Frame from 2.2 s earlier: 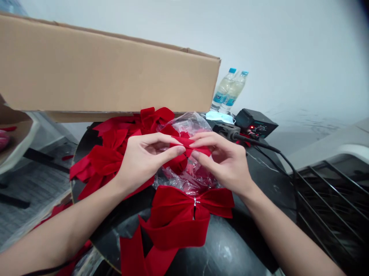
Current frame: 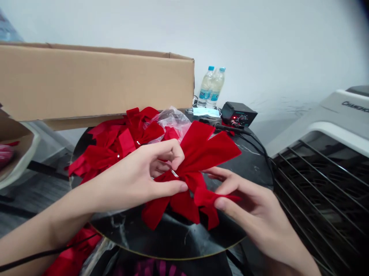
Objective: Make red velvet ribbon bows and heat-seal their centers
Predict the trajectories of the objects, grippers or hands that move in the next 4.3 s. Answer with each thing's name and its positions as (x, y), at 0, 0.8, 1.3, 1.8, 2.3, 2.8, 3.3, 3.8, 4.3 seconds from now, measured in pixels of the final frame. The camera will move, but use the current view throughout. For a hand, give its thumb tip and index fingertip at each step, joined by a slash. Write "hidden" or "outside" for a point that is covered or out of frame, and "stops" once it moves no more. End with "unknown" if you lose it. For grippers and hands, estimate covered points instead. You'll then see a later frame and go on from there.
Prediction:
red velvet bow: (180, 176) (183, 161) (183, 159) (187, 156) (188, 155) (187, 154) (187, 156) (185, 156) (183, 161)
short red velvet strip: (214, 199) (212, 167) (194, 165) (193, 160) (193, 159) (193, 159) (193, 159) (193, 160) (192, 165)
left hand: (185, 189)/(170, 172) (190, 159)/(191, 170) (189, 159)/(187, 159) (189, 159)/(192, 155) (189, 156)/(188, 153) (189, 151)/(187, 153) (189, 153)/(187, 153) (189, 154)/(187, 153) (190, 163)/(183, 154)
right hand: (214, 199)/(217, 204) (218, 169)/(216, 168) (190, 166)/(189, 168) (194, 163)/(191, 166) (196, 164)/(195, 163) (194, 164)/(196, 170) (196, 165)/(198, 169) (195, 165)/(200, 173) (196, 170)/(201, 175)

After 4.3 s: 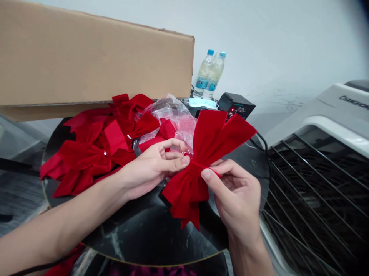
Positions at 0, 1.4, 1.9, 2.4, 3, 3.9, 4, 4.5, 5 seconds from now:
red velvet bow: (195, 166) (195, 176) (187, 162) (184, 159) (187, 165) (187, 175) (187, 176) (185, 182) (187, 186)
short red velvet strip: (197, 166) (197, 169) (189, 161) (184, 157) (186, 164) (188, 174) (188, 176) (185, 179) (188, 181)
left hand: (197, 164)/(186, 152) (194, 159)/(193, 178) (191, 162)/(183, 160) (187, 156)/(173, 155) (188, 164)/(177, 163) (192, 177)/(181, 156) (192, 178)/(181, 158) (190, 187)/(184, 159) (192, 189)/(186, 160)
right hand: (203, 171)/(208, 177) (223, 198)/(213, 203) (203, 217)/(194, 222) (239, 227)/(221, 207) (233, 172)/(232, 161) (211, 188)/(193, 183) (206, 185)/(193, 182) (193, 181)/(190, 181) (193, 182)/(189, 177)

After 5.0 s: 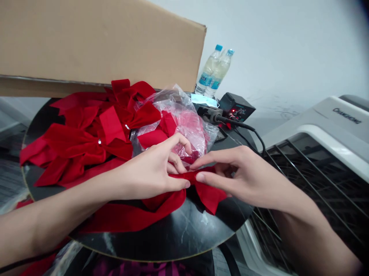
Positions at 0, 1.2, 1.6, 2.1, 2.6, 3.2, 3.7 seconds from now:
red velvet bow: (189, 182) (195, 169) (190, 158) (180, 140) (187, 148) (194, 163) (193, 164)
short red velvet strip: (191, 177) (197, 168) (191, 157) (182, 136) (188, 146) (199, 164) (195, 163)
left hand: (195, 185)/(189, 155) (200, 167)/(194, 166) (192, 157)/(188, 149) (188, 135)/(182, 134) (192, 146)/(187, 140) (200, 166)/(198, 163) (202, 166)/(197, 170)
right hand: (196, 179)/(191, 173) (213, 176)/(206, 172) (197, 168)/(193, 163) (193, 209)/(189, 210) (199, 163)/(194, 158) (210, 169)/(209, 163) (237, 165)/(241, 154)

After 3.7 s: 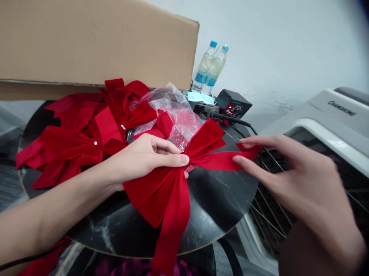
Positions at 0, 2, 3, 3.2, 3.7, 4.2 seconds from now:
red velvet bow: (188, 161) (185, 164) (183, 168) stops
short red velvet strip: (189, 160) (185, 164) (184, 168) stops
black soldering iron: (227, 117) (273, 126) (238, 188) (239, 189) (235, 190) (233, 190)
left hand: (196, 162)/(192, 166) (186, 164)/(189, 160) (185, 170)/(192, 163) stops
right hand: (232, 160)/(236, 150) (269, 122)/(266, 123) (221, 182)/(226, 179) (218, 180)/(224, 177) (214, 181)/(218, 178) (218, 183)/(222, 180)

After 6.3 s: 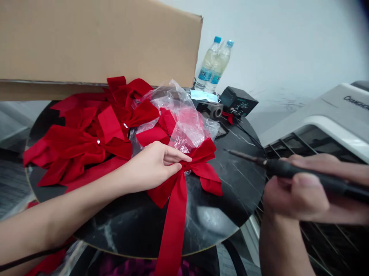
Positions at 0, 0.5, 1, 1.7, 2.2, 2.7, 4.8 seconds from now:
red velvet bow: (186, 165) (185, 164) (185, 165) (191, 169) (194, 175) (195, 180) hidden
short red velvet strip: (186, 165) (185, 164) (185, 165) (191, 170) (197, 178) (196, 179) hidden
black soldering iron: (297, 173) (263, 116) (230, 113) stops
left hand: (185, 167)/(194, 161) (184, 167)/(190, 162) (183, 168)/(191, 163) (191, 171)/(190, 159) (195, 176)/(196, 164) (194, 171)/(194, 155) outside
right hand: (285, 172)/(290, 160) (263, 114)/(269, 114) (223, 115)/(224, 112) (226, 164)/(220, 159) (277, 201)/(276, 202) (206, 190)/(194, 173) (98, 146)/(92, 143)

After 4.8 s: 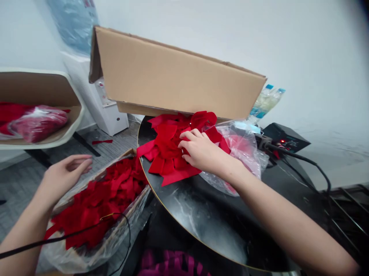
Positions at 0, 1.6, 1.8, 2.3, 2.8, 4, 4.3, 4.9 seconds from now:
red velvet bow: (178, 151) (220, 94) (217, 187) stops
red velvet bow: (192, 123) (192, 123) (192, 123) (191, 133) (192, 128) (217, 128) stops
short red velvet strip: hidden hidden (246, 130) (241, 139) (242, 138) (269, 156) (254, 154) (261, 160)
left hand: (98, 162)/(95, 160) (236, 110)/(231, 108) (233, 163)/(227, 148) (198, 114)/(203, 116) (203, 94)/(200, 106) (260, 156)/(256, 151) (258, 163)/(256, 147) (253, 160)/(255, 155)
right hand: (185, 154)/(180, 151) (248, 139)/(238, 138) (243, 133)/(236, 138) (239, 140)/(234, 142) (243, 139)/(236, 141) (270, 162)/(273, 155) (266, 160)/(267, 161) (261, 165)/(262, 147)

